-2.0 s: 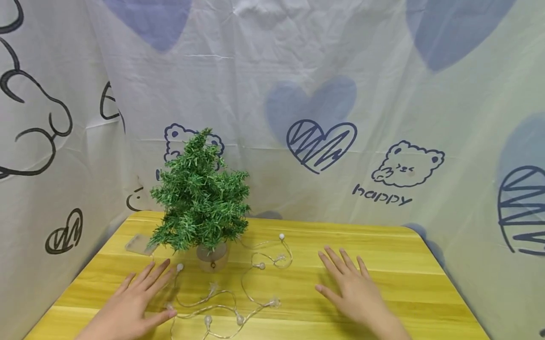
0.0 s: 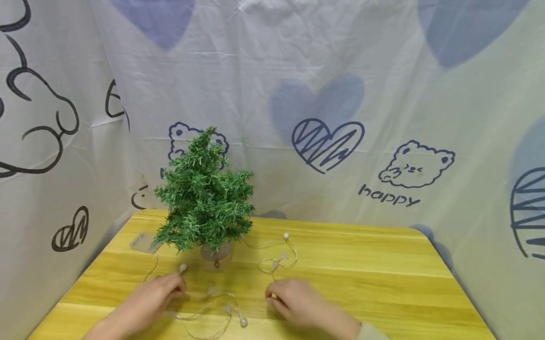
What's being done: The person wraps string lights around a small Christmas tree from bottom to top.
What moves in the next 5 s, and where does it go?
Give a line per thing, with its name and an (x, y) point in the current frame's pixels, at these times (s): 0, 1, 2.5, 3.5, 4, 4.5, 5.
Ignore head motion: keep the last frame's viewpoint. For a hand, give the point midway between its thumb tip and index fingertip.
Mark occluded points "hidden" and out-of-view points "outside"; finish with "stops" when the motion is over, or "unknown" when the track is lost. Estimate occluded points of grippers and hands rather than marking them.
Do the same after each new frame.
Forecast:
string lights with white ornaments: (230, 302) (239, 307) (241, 255) (264, 237) (260, 236) (270, 220) (262, 211)
left hand: (187, 289) (186, 286) (163, 262) (151, 235) (149, 233) (165, 230) (172, 230)
right hand: (265, 294) (261, 298) (305, 251) (342, 225) (340, 227) (339, 196) (312, 163)

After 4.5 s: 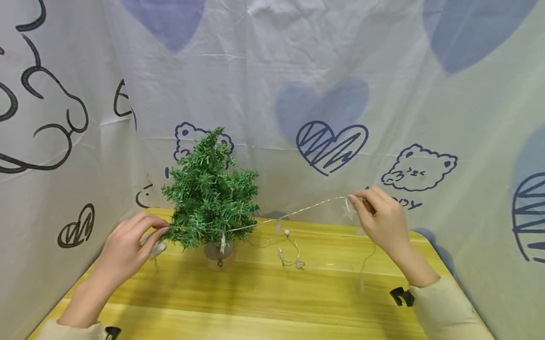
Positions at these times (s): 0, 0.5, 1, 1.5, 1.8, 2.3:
string lights with white ornaments: (274, 220) (266, 211) (264, 206) (260, 194) (257, 185) (244, 168)
left hand: (171, 228) (177, 228) (170, 218) (179, 154) (207, 138) (233, 142)
right hand: (343, 197) (316, 164) (290, 169) (274, 163) (263, 161) (245, 150)

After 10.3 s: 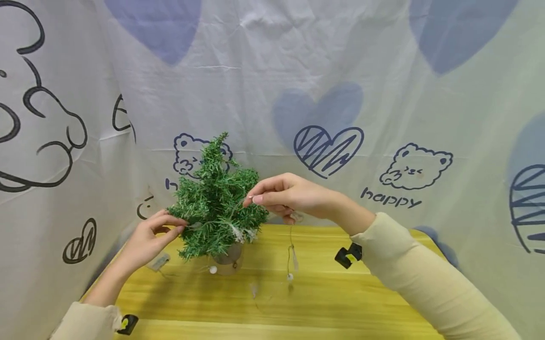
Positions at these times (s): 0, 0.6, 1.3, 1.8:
string lights with white ornaments: (238, 229) (260, 220) (265, 215) (268, 218)
left hand: (188, 224) (179, 217) (192, 139) (218, 141)
right hand: (250, 201) (281, 197) (294, 205) (298, 207)

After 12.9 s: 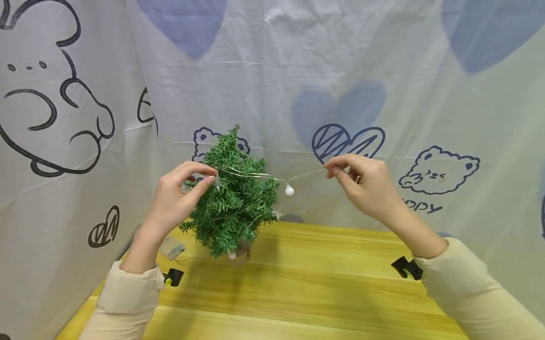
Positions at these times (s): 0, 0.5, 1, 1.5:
right hand: (324, 168) (331, 170) (330, 171) (333, 158)

